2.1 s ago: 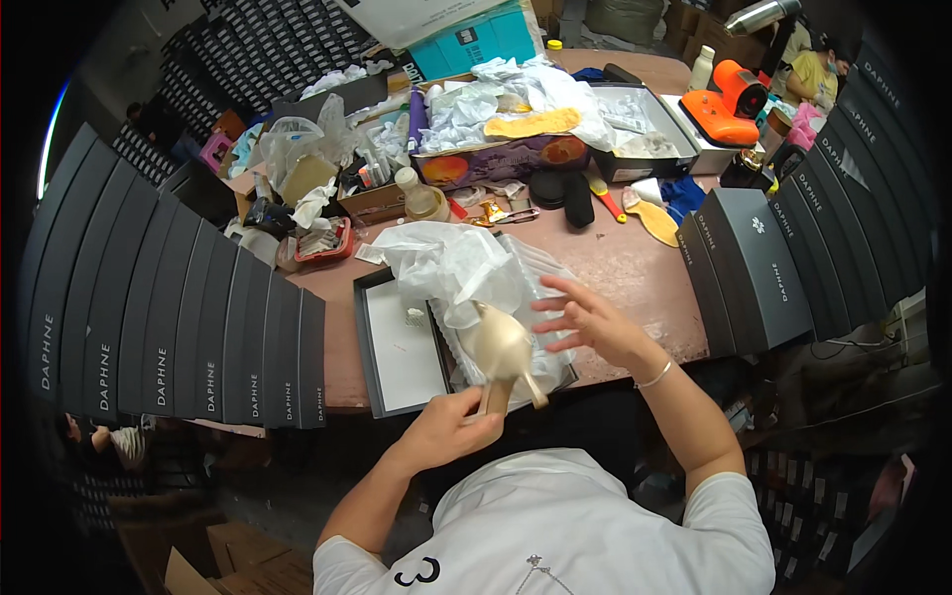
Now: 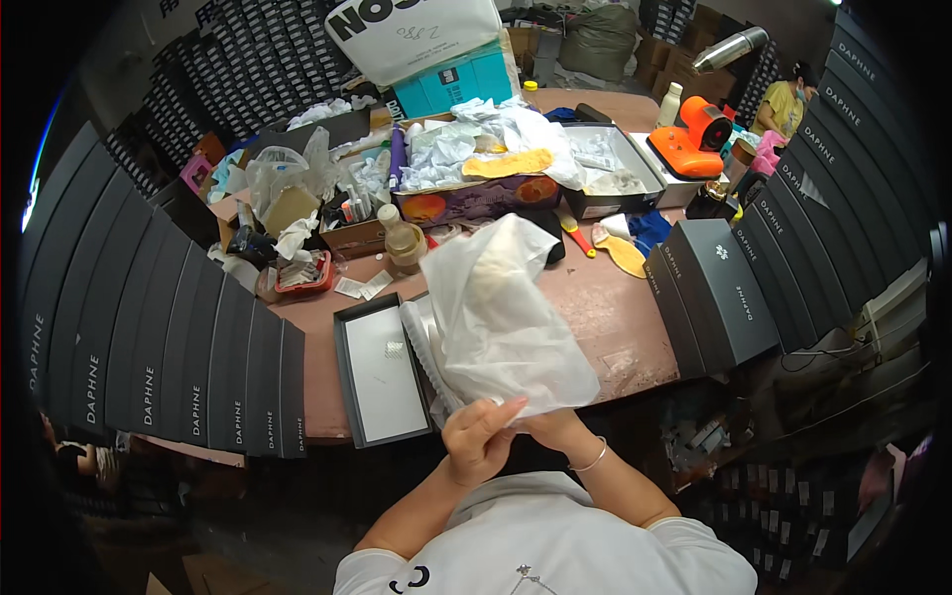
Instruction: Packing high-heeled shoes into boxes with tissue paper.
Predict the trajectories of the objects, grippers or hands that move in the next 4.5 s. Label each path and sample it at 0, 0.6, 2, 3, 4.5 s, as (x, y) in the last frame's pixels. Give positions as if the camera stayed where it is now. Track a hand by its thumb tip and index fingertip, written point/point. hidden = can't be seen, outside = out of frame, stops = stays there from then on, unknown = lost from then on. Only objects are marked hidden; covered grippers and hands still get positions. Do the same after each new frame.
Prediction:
cream high-heeled shoe: (500, 290) hidden (587, 328) (463, 354) hidden
white translucent shoe bag: (503, 320) (615, 321) (605, 326) (460, 363) hidden
grey DAPHNE shoebox lid: (382, 372) (382, 372) (382, 372) (382, 372) (490, 353)
white ribbed tissue paper: (427, 354) (427, 354) (495, 349) (510, 326) (510, 326)
left hand: (524, 427)/(536, 415) (522, 464)/(527, 458) (501, 381)/(477, 336) (435, 354)/(458, 345) (463, 418)/(428, 385)
right hand: (510, 406)/(509, 373) (604, 345)/(607, 329) (638, 395)/(660, 357) (484, 415)/(489, 355) (516, 348)/(519, 340)

